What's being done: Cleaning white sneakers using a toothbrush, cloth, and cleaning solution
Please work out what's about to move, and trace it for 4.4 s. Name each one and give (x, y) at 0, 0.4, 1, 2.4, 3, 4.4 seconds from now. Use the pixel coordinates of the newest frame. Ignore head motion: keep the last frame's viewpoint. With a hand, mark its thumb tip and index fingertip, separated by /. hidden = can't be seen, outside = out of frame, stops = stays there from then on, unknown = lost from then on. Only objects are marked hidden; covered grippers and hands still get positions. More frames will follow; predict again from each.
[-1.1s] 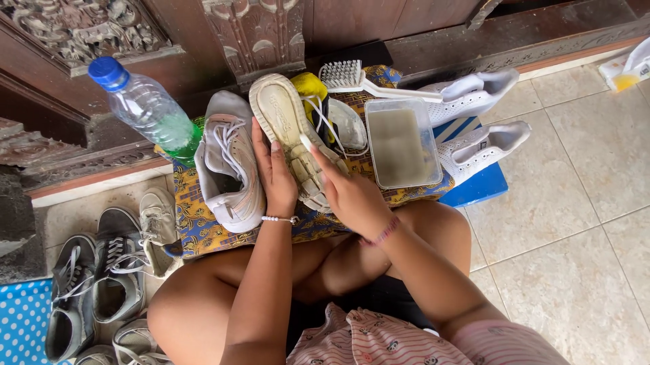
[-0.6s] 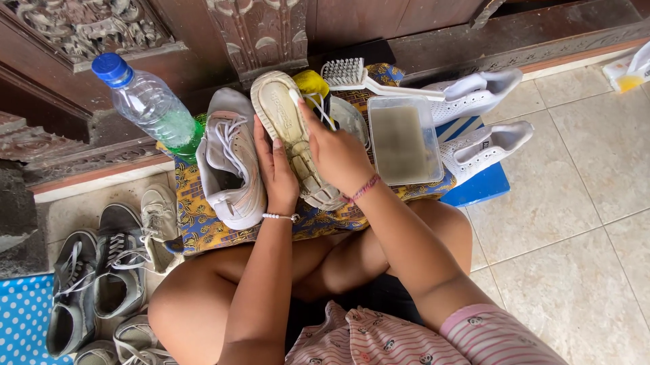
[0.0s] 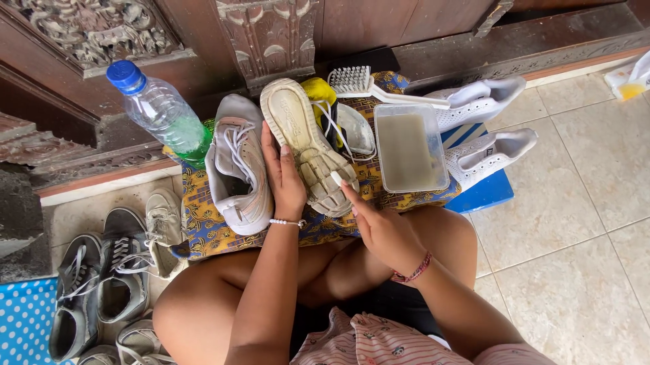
white and green toothbrush: (344, 188) (336, 161) (333, 165) (420, 133) (414, 134) (340, 200)
right hand: (360, 213)/(342, 180) (351, 190)/(337, 157) (350, 193)/(335, 162) (439, 151)/(428, 127) (438, 155)/(417, 135) (363, 224)/(345, 200)

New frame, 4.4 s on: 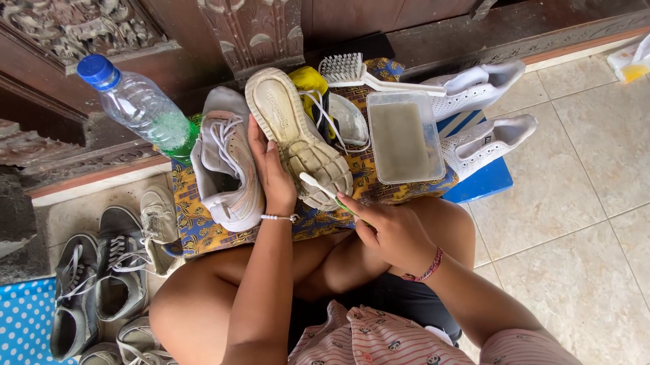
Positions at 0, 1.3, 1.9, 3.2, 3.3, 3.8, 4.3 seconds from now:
white and green toothbrush: (330, 195) (322, 206) (315, 189) (324, 167) (330, 182) (315, 174) (309, 161)
left hand: (271, 143)/(250, 114) (266, 155)/(251, 117) (275, 150)/(253, 114) (282, 145)/(254, 113) stops
right hand: (355, 219)/(336, 194) (350, 227)/(322, 202) (342, 216)/(317, 189) (342, 196)/(322, 167) (347, 203)/(327, 176) (341, 199)/(321, 176) (336, 187)/(312, 160)

